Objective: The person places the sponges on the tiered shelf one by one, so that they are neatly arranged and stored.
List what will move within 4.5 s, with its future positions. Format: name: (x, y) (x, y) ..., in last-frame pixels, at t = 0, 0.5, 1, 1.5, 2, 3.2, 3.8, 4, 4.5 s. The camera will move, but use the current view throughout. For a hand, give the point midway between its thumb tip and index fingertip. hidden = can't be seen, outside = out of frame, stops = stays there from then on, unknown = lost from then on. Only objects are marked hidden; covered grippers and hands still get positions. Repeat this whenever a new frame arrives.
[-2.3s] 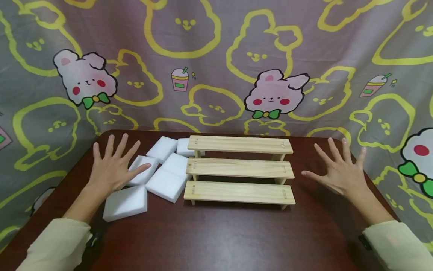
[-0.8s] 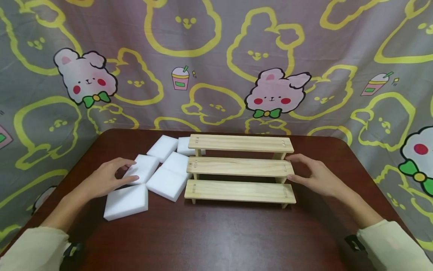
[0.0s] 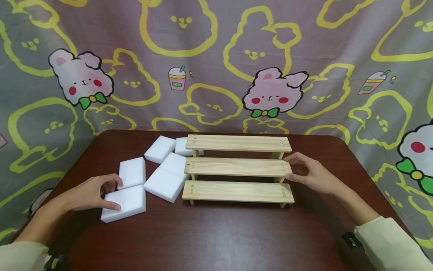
white rectangular sponge: (124, 203) (124, 202) (121, 200) (118, 193) (139, 174) (168, 150) (183, 145) (187, 144) (194, 142)
left hand: (121, 198) (122, 200) (116, 196) (114, 189) (134, 175) (162, 151) (178, 147) (181, 145) (189, 142)

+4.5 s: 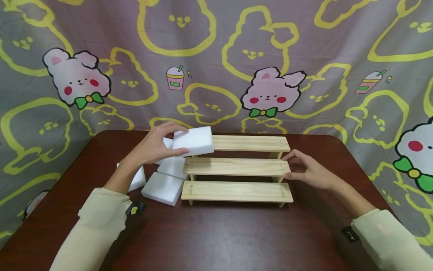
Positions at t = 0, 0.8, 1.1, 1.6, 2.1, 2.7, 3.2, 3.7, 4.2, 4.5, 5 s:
white rectangular sponge: (193, 142) (203, 140) (205, 139) (208, 139) (218, 136) (229, 134) (239, 137) (250, 137) (255, 137) stops
left hand: (188, 141) (198, 139) (201, 138) (205, 139) (213, 136) (224, 136) (234, 137) (245, 137) (250, 138) stops

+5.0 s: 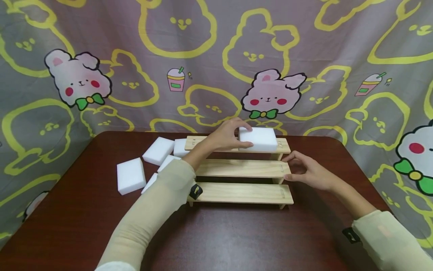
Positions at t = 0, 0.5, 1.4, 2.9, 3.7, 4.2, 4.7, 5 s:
left hand: (252, 139) (251, 139) (221, 134) (149, 149) (128, 166) (124, 167) (115, 164) (121, 164)

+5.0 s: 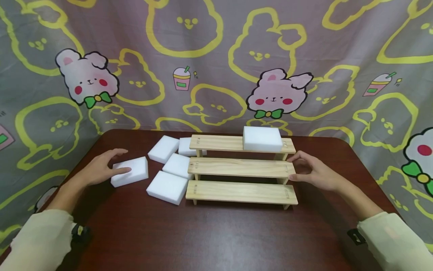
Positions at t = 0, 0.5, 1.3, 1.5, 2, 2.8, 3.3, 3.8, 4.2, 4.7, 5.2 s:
white rectangular sponge: (130, 171) (130, 170) (129, 167) (131, 165) (137, 155) (153, 141) (168, 138) (183, 134) (198, 133) (212, 134) (218, 136)
left hand: (127, 162) (125, 173) (122, 171) (124, 168) (128, 159) (142, 145) (158, 142) (174, 137) (189, 136) (203, 137) (209, 137)

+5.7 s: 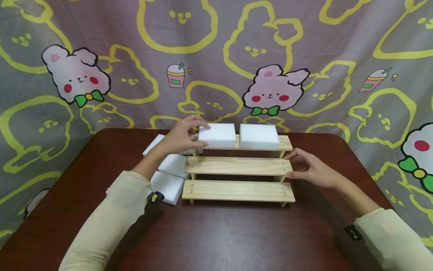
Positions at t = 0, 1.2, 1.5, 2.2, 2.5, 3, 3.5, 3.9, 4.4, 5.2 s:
white rectangular sponge: (167, 187) (167, 187) (167, 187) (167, 187) (167, 187) (167, 187) (164, 187) (163, 187) (162, 188) (155, 181)
left hand: (208, 136) (208, 137) (209, 137) (190, 134) (177, 143) (162, 170) (156, 186) (154, 189) (153, 186) (146, 180)

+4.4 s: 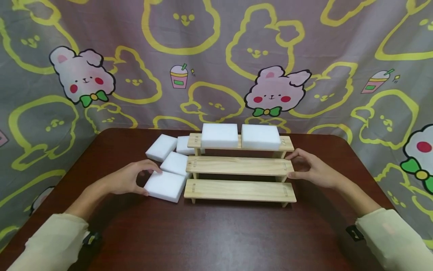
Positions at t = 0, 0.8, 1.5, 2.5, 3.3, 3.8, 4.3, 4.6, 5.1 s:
white rectangular sponge: (164, 186) (159, 179) (158, 172) (161, 166) (177, 167) (184, 167) (190, 167) (194, 166) (199, 166)
left hand: (156, 185) (149, 179) (149, 172) (152, 168) (166, 169) (174, 170) (180, 170) (185, 170) (190, 170)

